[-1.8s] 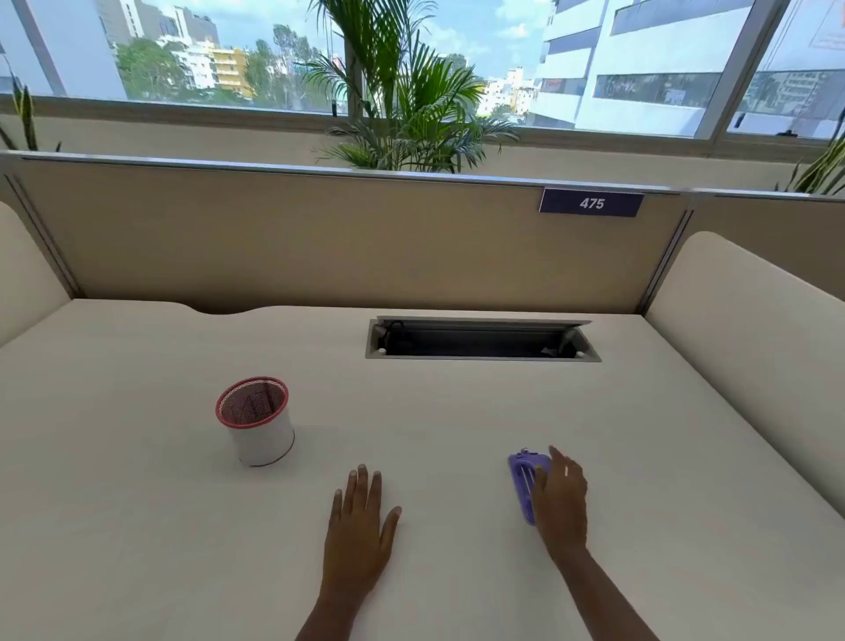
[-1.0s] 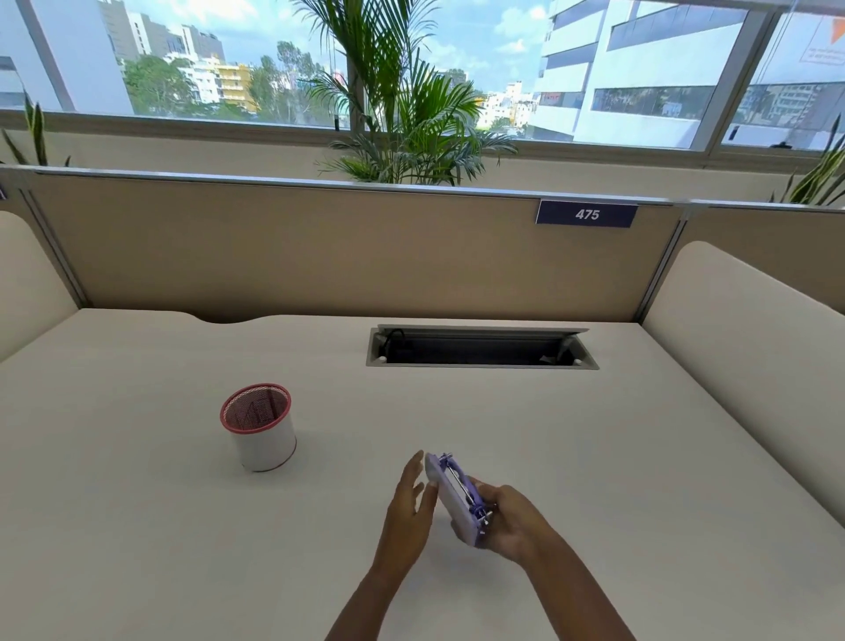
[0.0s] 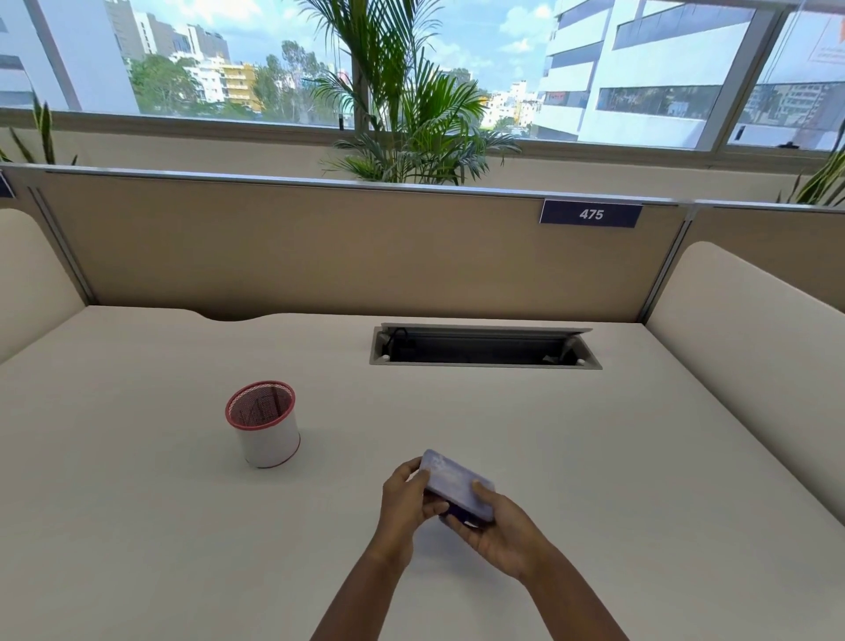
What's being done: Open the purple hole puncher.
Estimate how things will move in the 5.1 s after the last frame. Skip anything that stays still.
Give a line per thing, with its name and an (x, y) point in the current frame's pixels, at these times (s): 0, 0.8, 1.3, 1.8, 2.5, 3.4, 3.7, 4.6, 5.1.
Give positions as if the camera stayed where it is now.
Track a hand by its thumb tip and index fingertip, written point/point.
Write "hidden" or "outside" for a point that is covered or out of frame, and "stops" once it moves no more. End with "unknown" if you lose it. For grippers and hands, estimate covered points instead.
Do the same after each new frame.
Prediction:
purple hole puncher: (458, 494) (432, 484) (420, 481) (420, 489) (430, 503) (435, 501) (437, 498) (457, 456) (438, 479)
left hand: (430, 473)/(438, 464) (406, 456)/(447, 456) (402, 454)/(431, 446) (408, 463)/(437, 458) (420, 478)/(440, 488) (414, 466)/(442, 471) (416, 465)/(441, 469) (443, 470)/(458, 458) (419, 458)/(444, 457)
right hand: (465, 481)/(450, 486) (447, 502)/(423, 475) (446, 486)/(423, 492) (465, 468)/(450, 469) (452, 460)/(435, 480) (432, 478)/(421, 475) (435, 477)/(425, 472) (461, 433)/(458, 441) (439, 456)/(431, 461)

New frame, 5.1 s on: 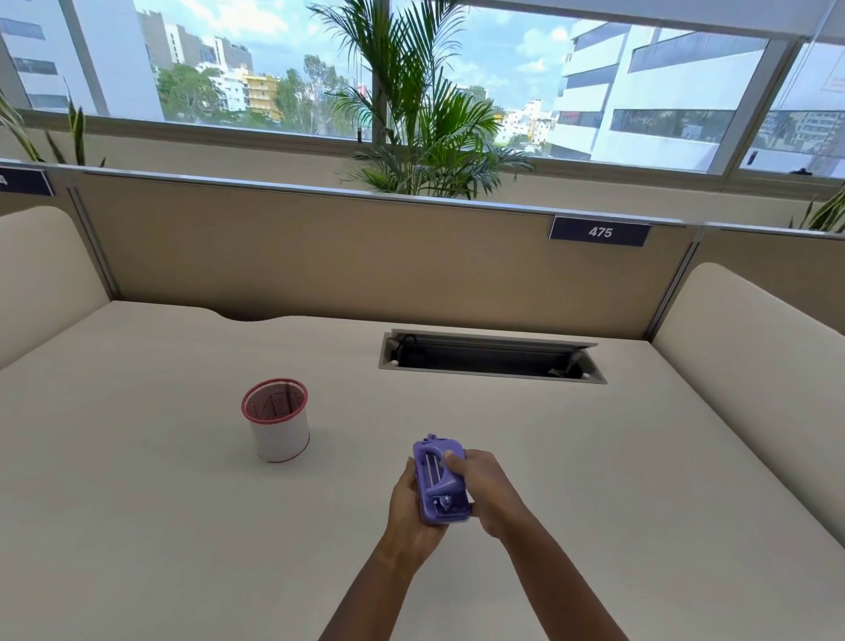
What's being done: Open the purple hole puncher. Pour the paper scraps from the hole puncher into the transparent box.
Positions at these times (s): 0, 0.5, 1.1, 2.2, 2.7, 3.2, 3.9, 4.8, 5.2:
purple hole puncher: (442, 480) (436, 488) (453, 456) (469, 467) (482, 465) (486, 495) (497, 495) (505, 500) (506, 499)
transparent plastic scrap box: hidden hidden (438, 489) (438, 484) (435, 487) (418, 495) (414, 494) (424, 509) (419, 520)
left hand: (424, 458)/(450, 458) (417, 466)/(445, 464) (436, 456)/(460, 457) (418, 457)/(456, 450) (415, 461)/(448, 451) (398, 473)/(431, 461) (394, 470)/(429, 462) (405, 489)/(422, 486) (400, 496)/(412, 496)
right hand: (444, 456)/(436, 461) (439, 455)/(443, 456) (466, 448)/(447, 445) (473, 449)/(454, 458) (488, 431)/(463, 451) (473, 476)/(474, 486) (480, 480)/(493, 496) (492, 479)/(500, 471) (494, 479)/(501, 472)

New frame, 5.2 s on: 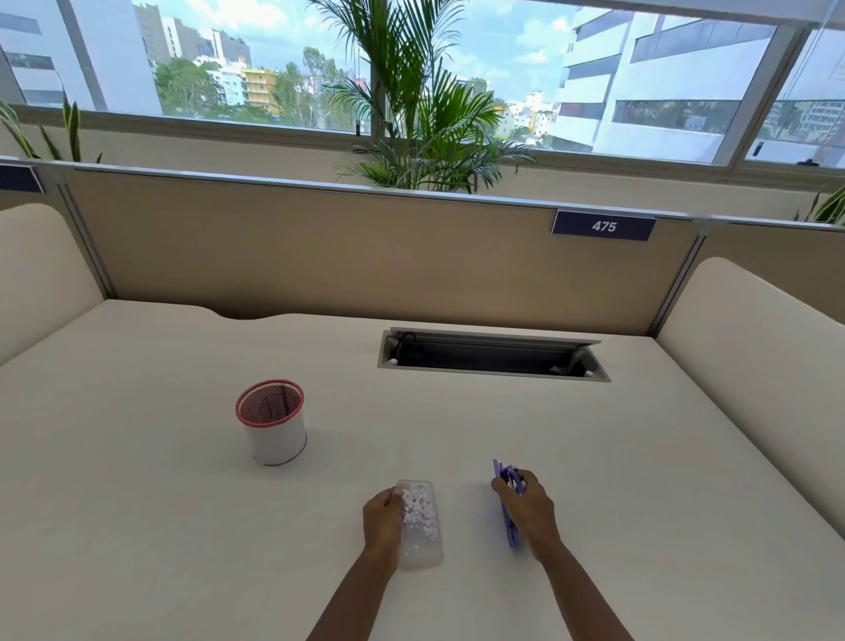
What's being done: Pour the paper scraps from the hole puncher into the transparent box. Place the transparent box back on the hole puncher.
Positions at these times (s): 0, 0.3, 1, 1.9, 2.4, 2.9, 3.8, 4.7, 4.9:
purple hole puncher: (508, 502) (510, 498) (490, 481) (456, 494) (447, 494) (443, 493) (440, 491) (423, 486) (396, 481)
left hand: (399, 499)/(412, 499) (396, 500)/(399, 489) (429, 465)/(447, 474) (431, 470)/(444, 469) (425, 469)/(439, 462) (421, 468)/(432, 457) (415, 464)/(425, 454) (401, 463)/(406, 453) (374, 460)/(378, 451)
right hand: (495, 482)/(503, 474) (498, 477)/(505, 473) (490, 464)/(474, 470) (486, 467)/(472, 464) (456, 476)/(456, 475) (452, 470)/(453, 469) (447, 472)/(448, 470) (446, 491)/(443, 490) (448, 489)/(445, 489)

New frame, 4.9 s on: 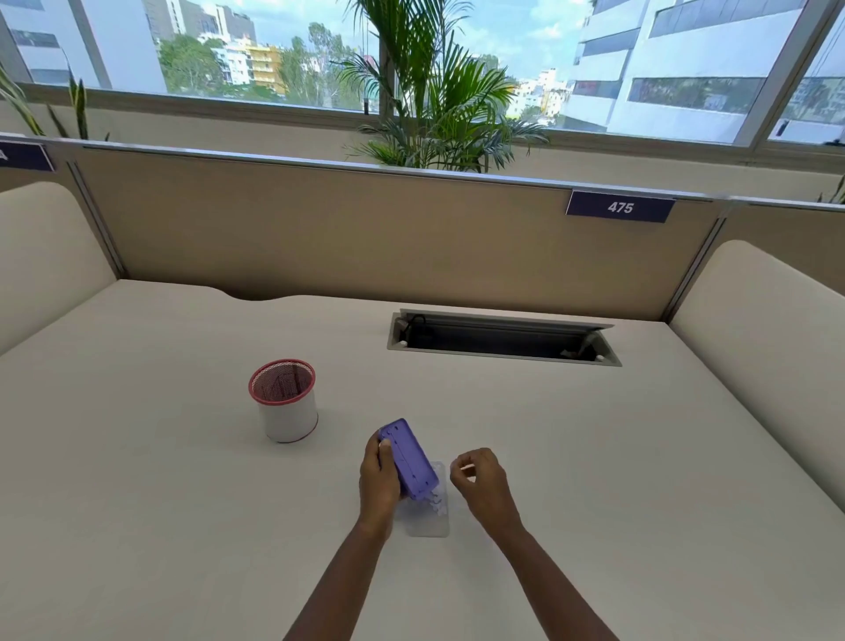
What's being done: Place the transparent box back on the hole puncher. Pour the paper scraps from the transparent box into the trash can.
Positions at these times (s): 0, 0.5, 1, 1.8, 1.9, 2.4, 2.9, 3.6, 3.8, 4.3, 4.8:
purple hole puncher: (407, 460) (405, 457) (452, 467) (523, 468) (529, 472) (534, 483) stops
transparent plastic scrap box: (426, 506) (426, 506) (426, 506) (426, 506) (426, 506) (426, 506) (434, 492) (431, 468) (425, 465) (377, 416) (261, 357)
left hand: (385, 439)/(389, 430) (378, 441)/(384, 436) (426, 445)/(438, 440) (405, 459)/(415, 446) (395, 469)/(404, 456) (397, 480)/(397, 476) (400, 486)/(404, 483) (411, 474)/(409, 469) (410, 472)/(414, 475) (325, 407)/(305, 386) (302, 393)/(248, 374)
right hand: (458, 469)/(455, 469) (442, 462)/(438, 481) (452, 474)/(439, 472) (522, 461)/(523, 457) (527, 465)/(527, 462) (533, 475)/(536, 477) (469, 492)/(458, 490) (414, 499)/(442, 472) (409, 495)/(442, 465) (394, 450)/(416, 428) (332, 406)/(354, 389)

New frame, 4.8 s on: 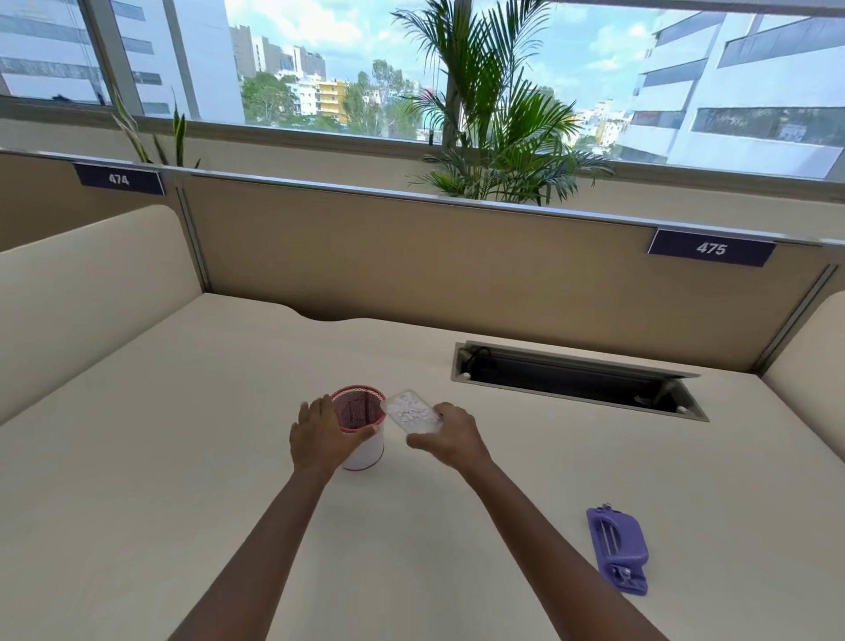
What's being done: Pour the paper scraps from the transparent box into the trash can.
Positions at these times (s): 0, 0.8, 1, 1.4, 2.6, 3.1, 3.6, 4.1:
transparent plastic scrap box: (412, 414) (363, 406) (355, 408) (351, 407) (374, 398) (362, 401) (372, 396) (366, 380)
right hand: (407, 440)/(427, 423) (375, 421)/(377, 389) (367, 418)/(364, 386) (369, 406)/(346, 382) (391, 429)/(387, 384) (398, 408)/(364, 375) (402, 418)/(378, 377) (396, 405)/(372, 364)

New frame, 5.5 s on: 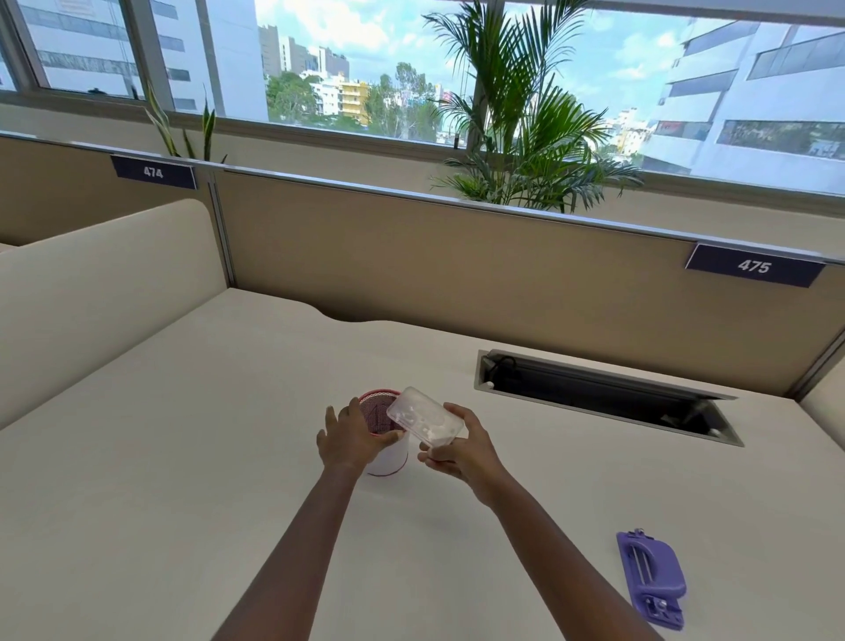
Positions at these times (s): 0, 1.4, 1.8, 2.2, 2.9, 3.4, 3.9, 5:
transparent plastic scrap box: (425, 418) (478, 520) (475, 536) (476, 536) (477, 539) (473, 521) (456, 494) (419, 406)
left hand: (400, 428)/(351, 396) (462, 482)/(501, 497) (464, 492)/(505, 522) (462, 492)/(506, 526) (466, 497)/(505, 530) (459, 485)/(499, 508) (436, 471)/(466, 471) (399, 425)/(353, 389)
right hand: (430, 462)/(436, 409) (482, 473)/(469, 468) (479, 488)/(461, 481) (487, 485)/(474, 483) (481, 486)/(475, 485) (480, 476)/(484, 476) (477, 468)/(479, 469) (441, 413)/(435, 421)

